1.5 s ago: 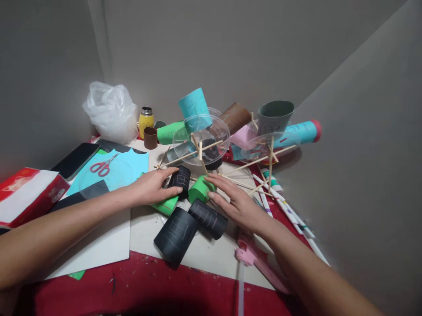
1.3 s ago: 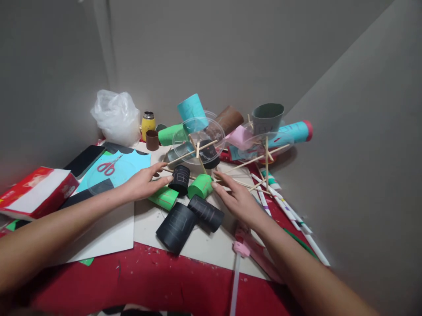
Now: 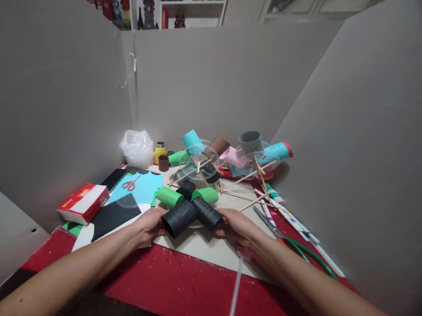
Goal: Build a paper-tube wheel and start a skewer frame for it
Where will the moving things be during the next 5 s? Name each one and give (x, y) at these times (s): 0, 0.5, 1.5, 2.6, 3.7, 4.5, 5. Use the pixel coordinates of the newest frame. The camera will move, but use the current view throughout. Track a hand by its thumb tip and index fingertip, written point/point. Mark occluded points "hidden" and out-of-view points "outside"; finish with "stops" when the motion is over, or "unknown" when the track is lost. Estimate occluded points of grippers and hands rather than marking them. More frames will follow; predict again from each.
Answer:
wheel of green and black paper tubes on a clear lid: (188, 203) (191, 209) (198, 206) (188, 204) (187, 203) (188, 203) (185, 205)
black paper tube: (206, 213) (209, 237) (188, 270) (172, 263) (176, 261) (203, 227) (196, 225)
left hand: (174, 215)/(170, 216) (169, 211)/(165, 217) (190, 220)/(192, 216) (181, 220)/(183, 214) (181, 218)/(185, 215) (184, 224)/(181, 221) (184, 224)/(182, 220)
right hand: (211, 211)/(212, 215) (206, 224)/(207, 234) (211, 226)/(200, 227) (187, 274)/(176, 255) (176, 280)/(168, 253) (198, 231)/(208, 214) (199, 219)/(206, 211)

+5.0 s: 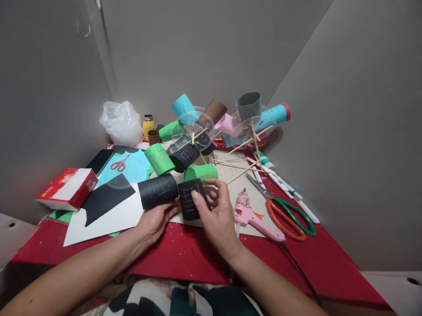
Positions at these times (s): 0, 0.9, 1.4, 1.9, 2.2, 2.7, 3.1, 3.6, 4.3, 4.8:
wheel of green and black paper tubes on a clear lid: (179, 180) (184, 183) (184, 184) (183, 182) (185, 181) (189, 185) (193, 191) (193, 193) (194, 199) (196, 196)
black paper tube: (193, 199) (192, 203) (192, 203) (190, 200) (190, 203) (186, 208) (185, 213) (181, 213) (185, 217) (192, 212)
left hand: (180, 200)/(178, 195) (182, 203)/(179, 193) (183, 205)/(180, 196) (180, 206)/(179, 199) (182, 207)/(180, 200) (179, 208)/(178, 200) (179, 210)/(178, 201) (174, 211)/(176, 203) (165, 179)/(163, 171) (197, 173)/(198, 159)
right hand: (195, 193)/(203, 183) (193, 193)/(197, 188) (190, 198)/(197, 185) (221, 203)/(220, 188) (192, 207)/(192, 176) (218, 179)/(219, 151) (228, 178)/(227, 179) (226, 179)/(224, 183) (223, 185)/(225, 193) (212, 179)/(215, 164)

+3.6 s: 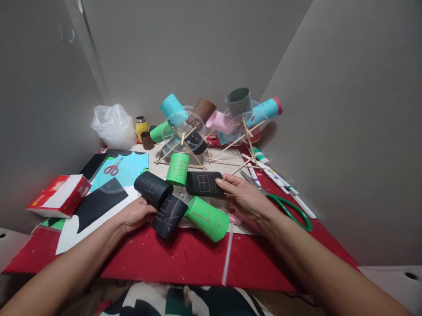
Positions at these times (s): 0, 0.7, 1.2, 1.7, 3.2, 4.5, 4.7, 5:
wheel of green and black paper tubes on a clear lid: (183, 195) (184, 201) (188, 197) (187, 197) (191, 200) (184, 199) stops
black paper tube: (169, 217) (174, 221) (182, 216) (187, 220) (189, 224) (187, 220) stops
left hand: (164, 214)/(167, 206) (153, 182)/(152, 174) (188, 174)/(189, 160) (187, 177)/(190, 167) (188, 178)/(192, 171) (153, 191)/(156, 181) (146, 210)/(146, 194) (134, 223)/(133, 210)
right hand: (214, 180)/(214, 183) (213, 186)/(216, 193) (202, 180)/(206, 164) (197, 189)/(196, 184) (205, 175)/(206, 177) (191, 186)/(186, 186) (191, 189)/(186, 190) (191, 189)/(186, 190)

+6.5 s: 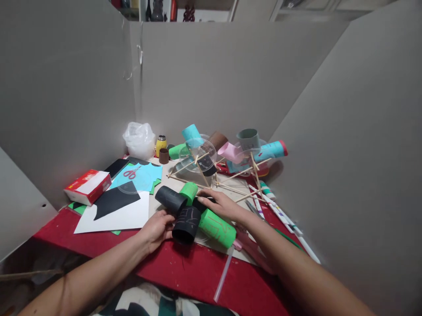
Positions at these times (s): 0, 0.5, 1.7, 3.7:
wheel of green and black paper tubes on a clear lid: (193, 209) (185, 205) (180, 207) (184, 204)
pink hot glue gun: (251, 248) hidden hidden (250, 202)
left hand: (177, 222)/(178, 215) (177, 214)/(178, 208) (146, 192)/(144, 185) (193, 188)/(196, 185)
right hand: (199, 200)/(195, 199) (183, 208)/(178, 187) (195, 216)/(190, 197) (229, 204)/(230, 205)

